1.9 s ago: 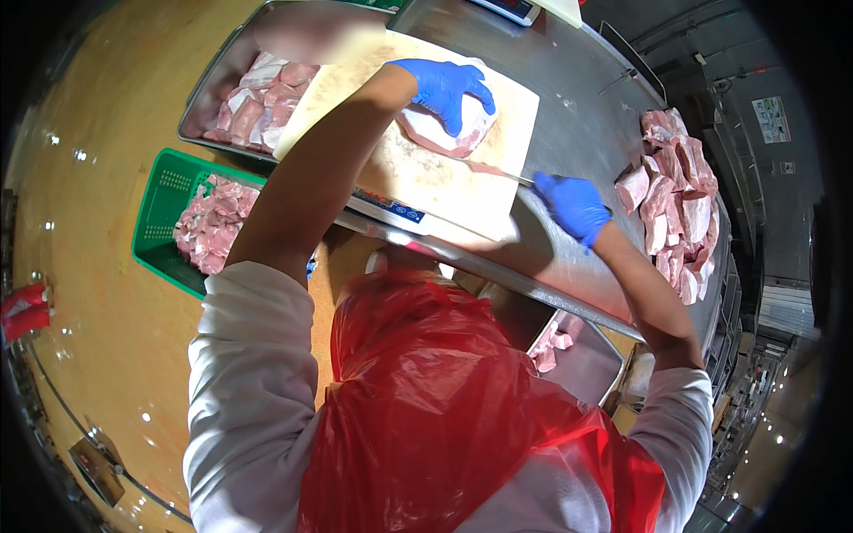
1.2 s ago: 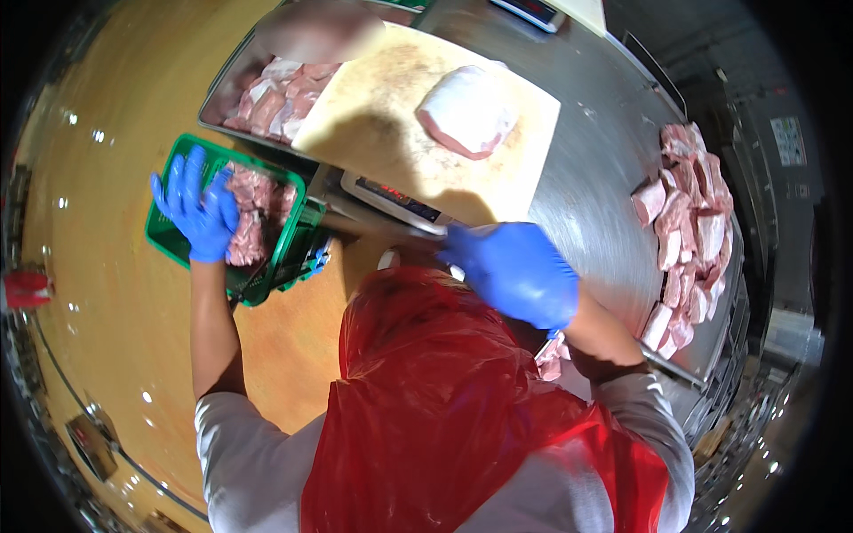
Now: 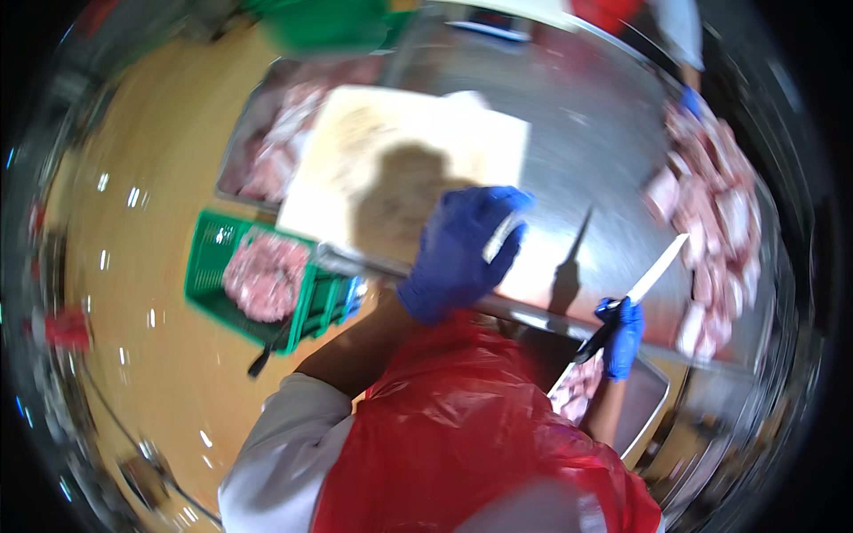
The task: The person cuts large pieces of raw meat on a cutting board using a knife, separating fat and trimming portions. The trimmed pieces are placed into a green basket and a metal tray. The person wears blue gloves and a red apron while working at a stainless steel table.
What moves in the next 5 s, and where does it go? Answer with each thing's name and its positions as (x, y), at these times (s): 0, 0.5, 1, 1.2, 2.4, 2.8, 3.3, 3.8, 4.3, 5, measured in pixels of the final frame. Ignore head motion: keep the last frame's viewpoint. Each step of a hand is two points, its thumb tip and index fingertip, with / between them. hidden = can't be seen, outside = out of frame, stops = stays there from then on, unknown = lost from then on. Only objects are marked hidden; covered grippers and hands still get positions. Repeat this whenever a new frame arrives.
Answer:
black-handled knife: (632, 296) (619, 379) (647, 356) (659, 318) (458, 150) (451, 213) (476, 165) (638, 447) (571, 415) (585, 395)
broad fat-capped pork chunk: (464, 100) (464, 100) (464, 100) (464, 100) (464, 100) (464, 100) (464, 100) (464, 100) (430, 123) (451, 110)
oblong pork chunk: (662, 195) (661, 180) (636, 213) (624, 219) (355, 206) (355, 206) (444, 176) hidden hidden hidden
left hand: (507, 234)/(514, 201) (651, 206)/(644, 161) (625, 213)/(619, 212) (608, 218)/(597, 196) (288, 307)/(284, 298) (320, 282)/(311, 270) (428, 168)/(424, 137) (539, 114)/(535, 82) (461, 113)/(452, 114) (468, 120)/(481, 87)
right hand: (629, 296)/(616, 298) (609, 387)/(598, 386) (641, 362)/(634, 361) (653, 328)/(645, 330) (465, 192)/(463, 189) (472, 232)/(480, 226) (478, 174)/(462, 173) (631, 447)/(630, 436) (566, 417)/(559, 409) (579, 399)/(570, 392)

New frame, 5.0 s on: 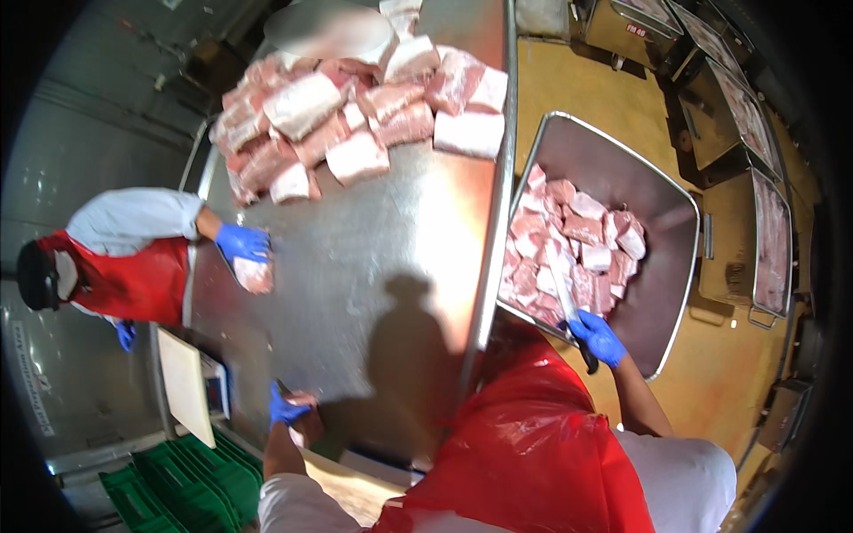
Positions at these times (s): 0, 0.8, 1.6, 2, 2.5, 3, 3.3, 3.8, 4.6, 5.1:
black-handled knife: (569, 306) (564, 288) (433, 345) (364, 404) (330, 531) outside (387, 499) outside (356, 513) outside
broad fat-capped pork chunk: (303, 416) (340, 343) (309, 474) (350, 526) (351, 529) (351, 529) (351, 529) (351, 529) outside outside
left hand: (308, 405)/(278, 382) (352, 335)/(309, 320) (311, 468)/(296, 449) (348, 524)/(335, 529) outside (378, 528)/(373, 531) (383, 530)/(383, 531) (383, 531)/(380, 531) (339, 524)/(322, 518) (377, 529)/(382, 530)
right hand: (570, 323)/(563, 325) (564, 306)/(557, 306) (441, 360)/(430, 366) (375, 407)/(388, 407) (356, 531)/(354, 525) (377, 528)/(372, 526) (399, 492)/(392, 492) (387, 529)/(382, 525) (363, 518)/(366, 511) outside/(363, 528)

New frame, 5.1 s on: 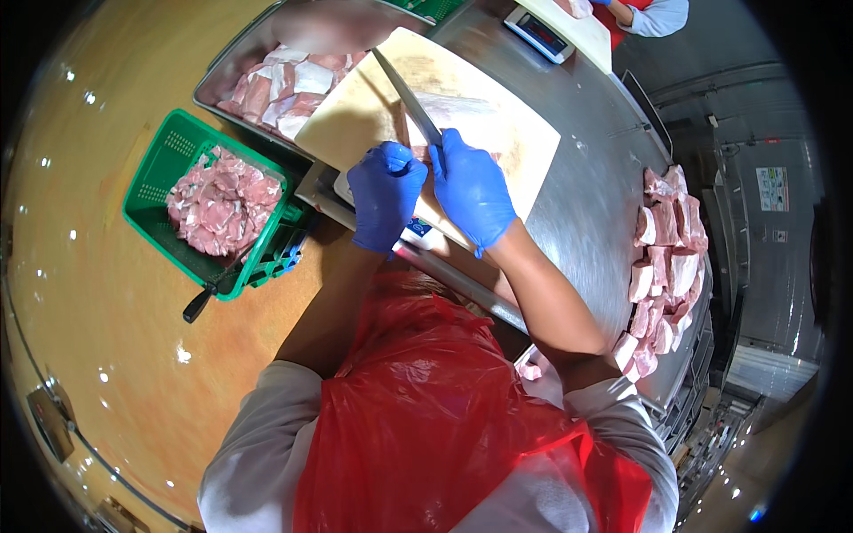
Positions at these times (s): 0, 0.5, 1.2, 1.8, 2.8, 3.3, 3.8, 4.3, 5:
black-handled knife: (421, 117) (491, 222) (479, 222) (502, 186) (466, 126) (515, 147) (450, 139) (443, 121) (532, 172)
broad fat-capped pork chunk: (456, 127) (456, 127) (456, 127) (456, 127) (456, 127) (463, 107) stops
pink meat trimming: hidden (428, 170) (399, 176) (329, 189) hidden hidden hidden hidden hidden
left hand: (414, 164)/(406, 169) (367, 169)/(350, 156) (372, 191)/(366, 185) (341, 199)/(332, 190) (387, 168)/(391, 153) (464, 142)/(458, 119) (439, 146)/(430, 145) (404, 147)/(394, 146) (300, 134)/(304, 117)
right hand: (433, 155)/(445, 153) (520, 256)/(528, 252) (509, 257)/(510, 242) (494, 212)/(491, 217) (474, 154)/(476, 162) (519, 177)/(518, 183) (464, 173)/(473, 174) (463, 151)/(472, 150) (533, 207)/(537, 210)

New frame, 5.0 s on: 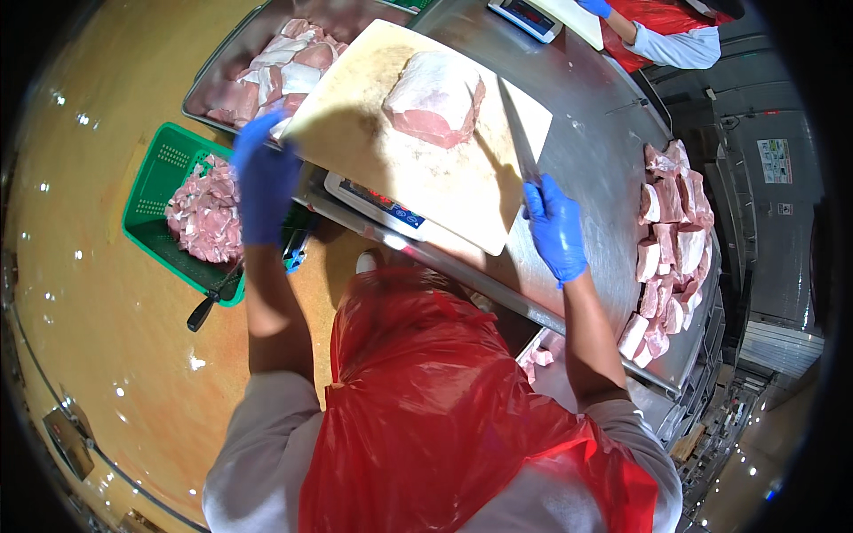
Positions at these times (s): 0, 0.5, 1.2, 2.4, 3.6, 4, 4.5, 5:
black-handled knife: (524, 153) (385, 81) (440, 161) (490, 138) (477, 169) (398, 159) (510, 184) (490, 131)
broad fat-capped pork chunk: (435, 99) (445, 129) (446, 94) (433, 108) (424, 131) (433, 125) stops
left hand: (283, 135)/(285, 118) (492, 94)/(497, 77) (407, 161)/(414, 129) (414, 79)/(407, 67) (400, 168)/(388, 161) (400, 188)/(391, 179) (293, 130)/(287, 109) (400, 158)/(393, 135)
right hand: (528, 189)/(532, 192) (459, 134)/(463, 129) (452, 193)/(456, 177) (491, 135)/(471, 143) (505, 214)/(514, 210) (432, 194)/(434, 180) (502, 192)/(494, 201) (486, 158)/(484, 165)

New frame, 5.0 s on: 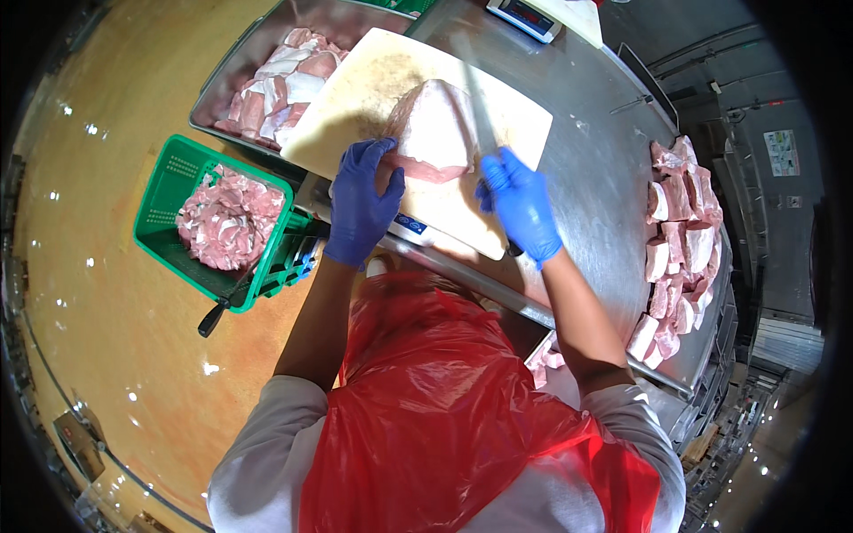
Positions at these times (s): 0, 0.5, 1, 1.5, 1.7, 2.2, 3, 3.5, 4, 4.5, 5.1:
black-handled knife: (486, 136) (446, 180) (453, 141) (488, 207) (511, 194) (465, 170) (387, 241) (453, 169) (503, 186) (508, 154) (491, 191)
broad fat-capped pork chunk: (432, 131) (432, 131) (432, 131) (432, 131) (432, 131) (432, 131) (432, 131) (432, 131) (450, 152) (438, 129) (438, 129)
thin meat slice: hidden hidden hidden hidden hidden hidden hidden hidden hidden (460, 181) (410, 189)
left hand: (398, 167)/(390, 144) (375, 159)/(368, 152) (401, 162)/(395, 159) (308, 171)/(304, 173) (227, 215)/(222, 212) (317, 178)/(315, 164) (231, 198)/(211, 177) (277, 208)/(273, 197) (449, 130)/(466, 124) (454, 196)/(461, 179) (408, 209)/(405, 192)
right hand: (483, 163)/(482, 170) (472, 216)/(479, 210) (466, 186)/(476, 180) (520, 239)/(522, 224) (542, 222)/(549, 218) (492, 188)/(497, 178) (430, 258)/(441, 242) (486, 189)/(489, 180) (538, 201)/(533, 189) (526, 182)/(534, 180) (518, 210)/(517, 199)

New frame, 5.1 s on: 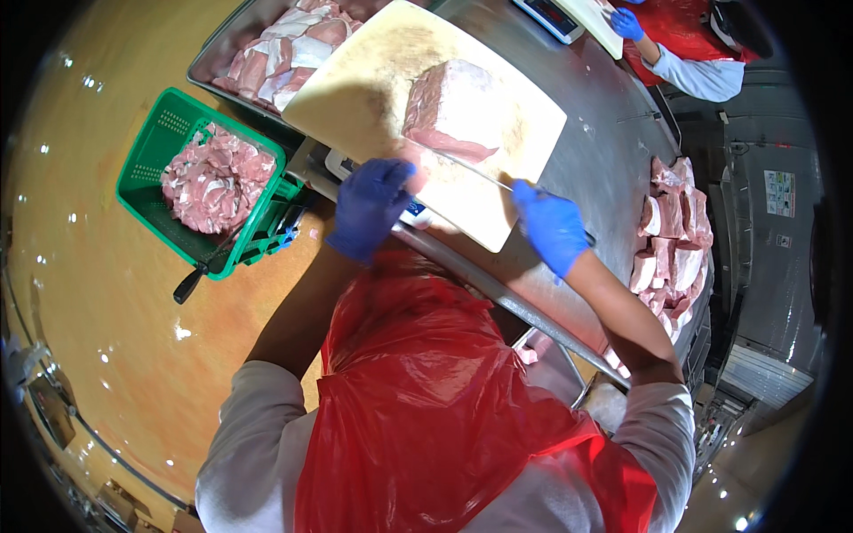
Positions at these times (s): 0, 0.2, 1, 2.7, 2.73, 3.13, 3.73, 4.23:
black-handled knife: (496, 181) (554, 193) (468, 126) (530, 210) (537, 201) (522, 120) (437, 146) (519, 207)
broad fat-capped pork chunk: (452, 111) (452, 111) (452, 111) (452, 111) (452, 111) (464, 108) (437, 130) (445, 124)
thin meat slice: (414, 168) (273, 159) hidden hidden hidden hidden hidden hidden
left hand: (409, 189)/(409, 170) (282, 168)/(270, 162) (414, 152)/(416, 127) (221, 167)/(208, 160) (214, 172)/(200, 163) (434, 129)/(427, 92) (481, 93)/(494, 81) (464, 102)/(488, 93)
right hand: (521, 205)/(521, 194) (574, 221)/(582, 221) (471, 171)/(482, 165) (545, 251)/(551, 247) (546, 240)/(551, 240) (521, 117)/(507, 123) (454, 178)/(461, 165) (538, 227)/(542, 219)

